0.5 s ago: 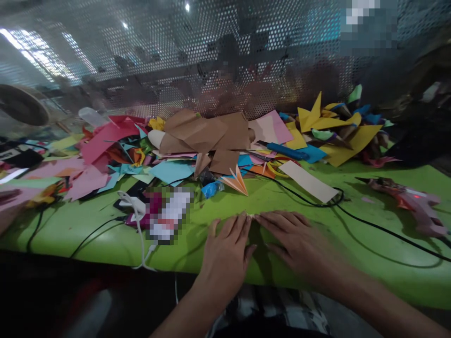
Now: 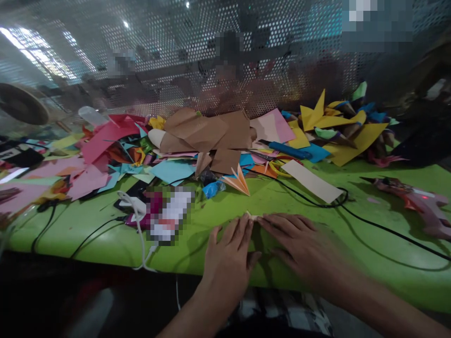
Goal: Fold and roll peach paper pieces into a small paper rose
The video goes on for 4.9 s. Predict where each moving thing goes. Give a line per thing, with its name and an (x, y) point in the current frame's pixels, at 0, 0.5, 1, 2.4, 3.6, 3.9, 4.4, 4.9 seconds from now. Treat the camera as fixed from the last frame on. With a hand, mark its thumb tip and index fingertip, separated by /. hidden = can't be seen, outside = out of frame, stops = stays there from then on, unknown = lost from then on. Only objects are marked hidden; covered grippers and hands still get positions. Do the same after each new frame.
peach folded paper petal: (252, 217) (251, 214) hidden (262, 196) stops
peach folded paper petal: (238, 182) (238, 182) (238, 182) (238, 182) (250, 180) (246, 176) (259, 191) (266, 213)
yellow pencil: hidden hidden hidden (275, 198) (297, 182) (294, 178) (296, 185) (275, 215)
left hand: (257, 243)/(253, 217) (260, 242)/(252, 214) (261, 241)/(251, 213) (238, 202)/(238, 176) (245, 184)/(243, 167) (234, 177)/(240, 173) (242, 200)/(257, 187) (247, 223)/(255, 201)
right hand: (271, 238)/(258, 218) (269, 237)/(256, 216) (267, 234)/(255, 214) (280, 200)/(272, 182) (311, 190)/(301, 174) (306, 191)/(296, 177) (301, 207)/(292, 208) (286, 218)/(282, 221)

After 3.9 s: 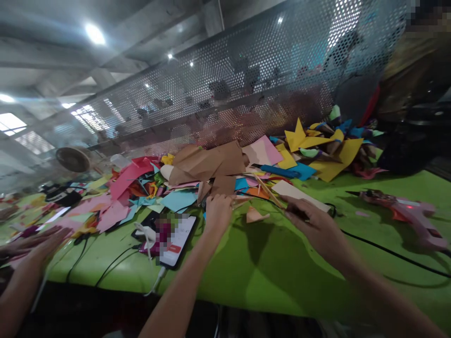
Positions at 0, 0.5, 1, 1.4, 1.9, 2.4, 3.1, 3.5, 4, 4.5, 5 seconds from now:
peach folded paper petal: (238, 200) (236, 215) (240, 235) (245, 258) (238, 252) (239, 254) (239, 252) stops
yellow pencil: (275, 199) (273, 206) (261, 235) (256, 243) (256, 256) (257, 263) (257, 263) (257, 262) (257, 261) hidden hidden
left hand: (229, 202)/(235, 197) (230, 223)/(240, 211) (236, 244)/(239, 223) (238, 261)/(247, 255) (238, 272)/(248, 257) (241, 266)/(249, 259) (243, 275)/(255, 264) (249, 266)/(254, 264) (250, 264)/(254, 264) (248, 269)/(257, 264) (249, 270)/(256, 268)
right hand: (285, 210)/(278, 198) (278, 226)/(273, 227) (271, 237)/(268, 241) (265, 252)/(261, 248) (260, 256)/(258, 256) (266, 268)/(257, 264) (264, 270)/(264, 273) (263, 257)/(266, 263) (267, 269)/(258, 264) (269, 266)/(262, 266) (268, 269)/(263, 267)

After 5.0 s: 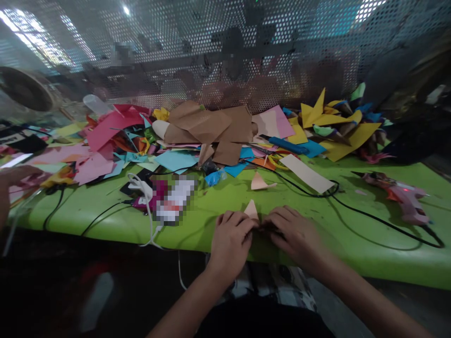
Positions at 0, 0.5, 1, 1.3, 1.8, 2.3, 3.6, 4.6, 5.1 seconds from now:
left hand: (251, 230)/(259, 229) (248, 231)/(259, 231) (248, 230)/(258, 227) (250, 230)/(257, 230) (249, 236)/(262, 228) (251, 234)/(259, 222) (252, 233)/(256, 215) (253, 223)/(252, 201) (251, 218)/(251, 200)
right hand: (269, 230)/(264, 229) (268, 227)/(266, 230) (271, 226)/(265, 227) (270, 228)/(267, 230) (266, 226)/(264, 230) (271, 226)/(261, 219) (269, 231)/(257, 216) (259, 223)/(254, 202) (257, 222)/(254, 202)

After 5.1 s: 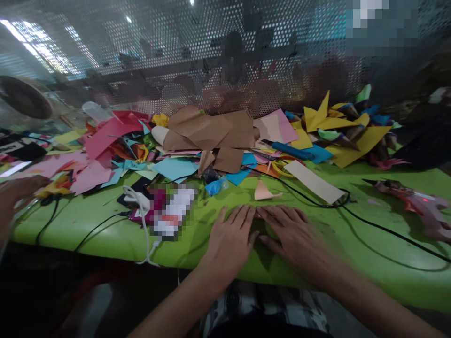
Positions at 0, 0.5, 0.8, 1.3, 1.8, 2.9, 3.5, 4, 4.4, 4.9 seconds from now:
peach folded paper petal: hidden hidden hidden hidden (254, 213) hidden (254, 215) (258, 210) (261, 206) (264, 197)
left hand: (256, 233)/(256, 212) (257, 229)/(255, 209) (257, 232)/(255, 210) (256, 233)/(255, 211) (258, 240)/(255, 216) (256, 240)/(253, 215) (256, 244)/(255, 218) (249, 242)/(253, 217) (243, 239)/(246, 212) (255, 216)/(261, 192)
right hand: (262, 237)/(259, 215) (261, 234)/(259, 213) (261, 236)/(258, 212) (260, 237)/(259, 214) (259, 245)/(258, 217) (257, 244)/(258, 215) (257, 247)/(257, 216) (257, 242)/(258, 215) (275, 226)/(270, 200) (283, 220)/(281, 214)

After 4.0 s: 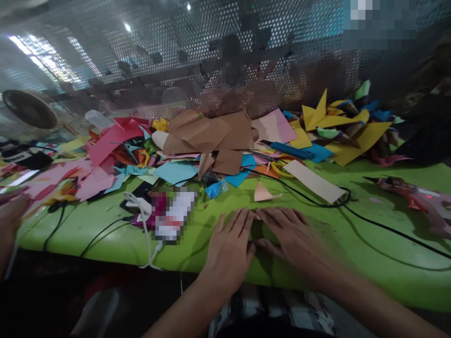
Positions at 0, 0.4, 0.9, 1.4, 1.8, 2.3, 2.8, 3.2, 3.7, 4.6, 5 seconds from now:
peach folded paper petal: (263, 192) (263, 192) (263, 192) (263, 192) (263, 192) (264, 171) (263, 172) (263, 165) (283, 171) (297, 181) (297, 181)
peach folded paper petal: (257, 211) (260, 207) (263, 198) (254, 200) (245, 188) (253, 168) (254, 174) (254, 173) (287, 167) (272, 182) (274, 182)
yellow pencil: hidden hidden (277, 209) (278, 212) (286, 221) (296, 223) stops
left hand: (249, 243)/(253, 218) (242, 240)/(245, 213) (255, 217)/(260, 193) (248, 201)/(254, 199) (240, 192)/(246, 184) (254, 170)/(254, 172) (256, 180)/(259, 178) (253, 177)/(256, 170) (259, 178)/(261, 178) (269, 180)/(273, 178) (269, 178)/(274, 178)
right hand: (257, 243)/(257, 216) (274, 226)/(269, 201) (283, 220)/(281, 214) (303, 219)/(299, 221) (300, 210)/(293, 205) (277, 177)/(275, 182) (280, 179)/(271, 183) (271, 174)/(274, 171) (284, 168)/(290, 176) (276, 177)/(285, 186) (277, 176)/(282, 185)

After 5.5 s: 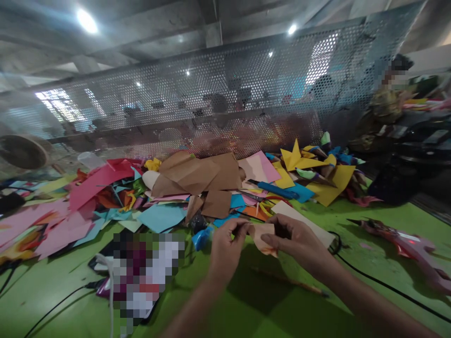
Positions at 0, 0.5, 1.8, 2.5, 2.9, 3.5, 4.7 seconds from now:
peach folded paper petal: (263, 236) (265, 233) (266, 231) (267, 232) (265, 233) (254, 227) (256, 229)
left hand: (247, 225)/(251, 227) (249, 226)/(253, 226) (251, 226)/(249, 229) (249, 225)/(249, 231) (250, 226)/(255, 232) (240, 222)/(241, 221) (246, 228)/(241, 240)
right hand: (262, 233)/(266, 232) (266, 224)/(270, 233) (266, 222)/(271, 232) (266, 224)/(272, 233) (264, 226)/(262, 231) (267, 218)/(267, 229) (269, 224)/(270, 224)

